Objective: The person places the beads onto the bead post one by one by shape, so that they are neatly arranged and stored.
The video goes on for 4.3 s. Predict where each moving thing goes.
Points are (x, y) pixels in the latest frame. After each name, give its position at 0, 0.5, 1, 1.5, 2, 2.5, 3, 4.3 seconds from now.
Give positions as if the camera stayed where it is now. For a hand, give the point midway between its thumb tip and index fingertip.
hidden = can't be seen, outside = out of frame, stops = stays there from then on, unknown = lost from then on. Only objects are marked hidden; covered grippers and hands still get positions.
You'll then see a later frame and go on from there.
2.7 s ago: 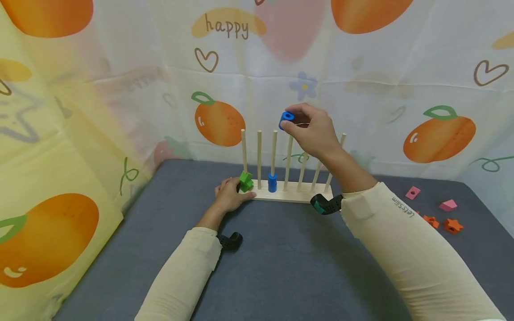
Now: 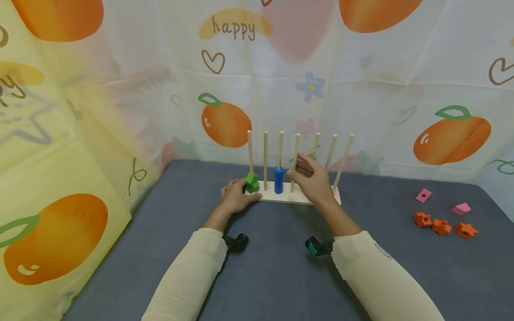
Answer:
orange star bead: (422, 219) (422, 219) (422, 219) (422, 219) (422, 219) (424, 218) (429, 205) (420, 157)
right hand: (287, 162) (313, 166) (352, 173) (398, 178) (431, 195) (413, 215) (421, 207) (407, 155)

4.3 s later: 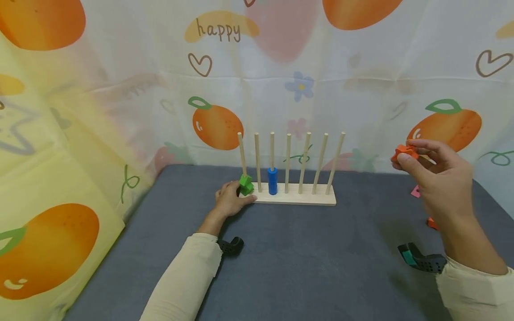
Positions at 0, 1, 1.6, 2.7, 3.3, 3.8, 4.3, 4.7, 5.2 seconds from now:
orange star bead: (405, 155) (328, 120) (311, 129) (306, 146) (303, 161) (302, 171) (301, 179) (300, 185) (300, 190)
right hand: (396, 152) (318, 118) (302, 125) (303, 138) (300, 155) (297, 166) (296, 174) (295, 181) (295, 183)

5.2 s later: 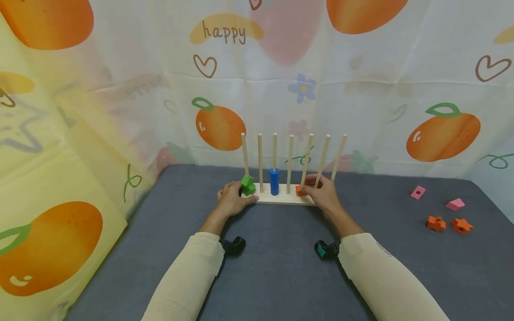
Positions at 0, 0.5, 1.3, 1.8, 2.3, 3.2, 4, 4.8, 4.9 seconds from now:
orange star bead: (436, 223) (436, 223) (436, 223) (436, 223) (436, 223) (437, 222) (422, 184) (394, 147) (387, 143)
right hand: (297, 183) (308, 180) (348, 171) (392, 175) (435, 192) (426, 215) (409, 181) (382, 147) (375, 142)

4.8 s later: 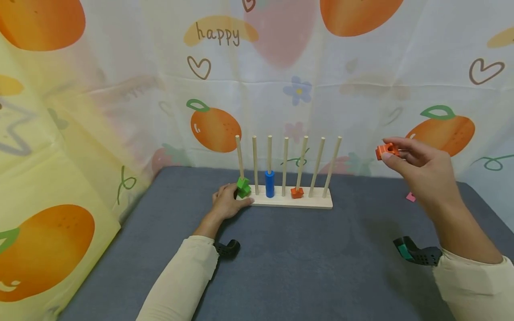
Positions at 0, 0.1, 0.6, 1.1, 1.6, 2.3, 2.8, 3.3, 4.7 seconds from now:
orange star bead: (387, 151) (380, 147) (346, 131) (319, 124) (309, 130) (303, 144) (301, 159) (299, 171) (298, 185)
right hand: (376, 150) (370, 145) (336, 129) (310, 123) (299, 129) (299, 136) (297, 151) (295, 164) (305, 173)

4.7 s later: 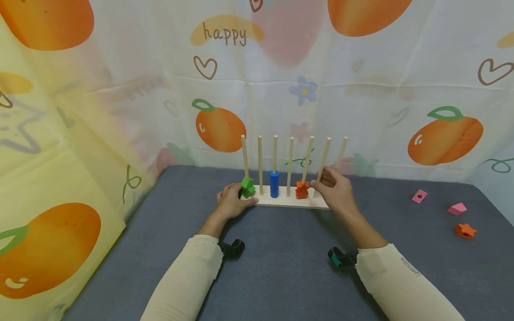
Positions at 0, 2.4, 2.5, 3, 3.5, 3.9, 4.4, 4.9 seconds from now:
orange star bead: (465, 231) (465, 231) (465, 231) (464, 229) (464, 220) (467, 202) (460, 178) (444, 156)
right hand: (310, 174) (502, 204) (496, 206) (464, 219) (446, 216) (450, 195) (447, 173) (430, 152)

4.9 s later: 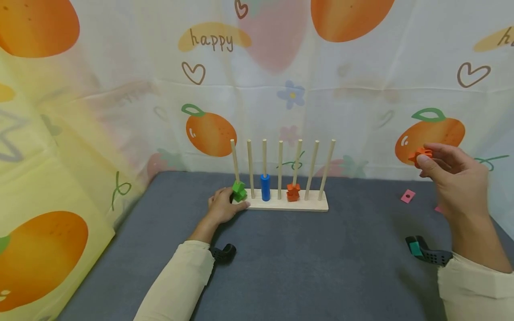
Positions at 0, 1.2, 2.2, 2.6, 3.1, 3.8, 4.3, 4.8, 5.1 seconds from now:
orange star bead: (421, 157) (322, 126) (299, 141) (298, 149) (296, 160) (295, 173) (294, 181) stops
right hand: (413, 152) (312, 120) (291, 135) (294, 141) (293, 152) (291, 166) (292, 173) (304, 170) (315, 170)

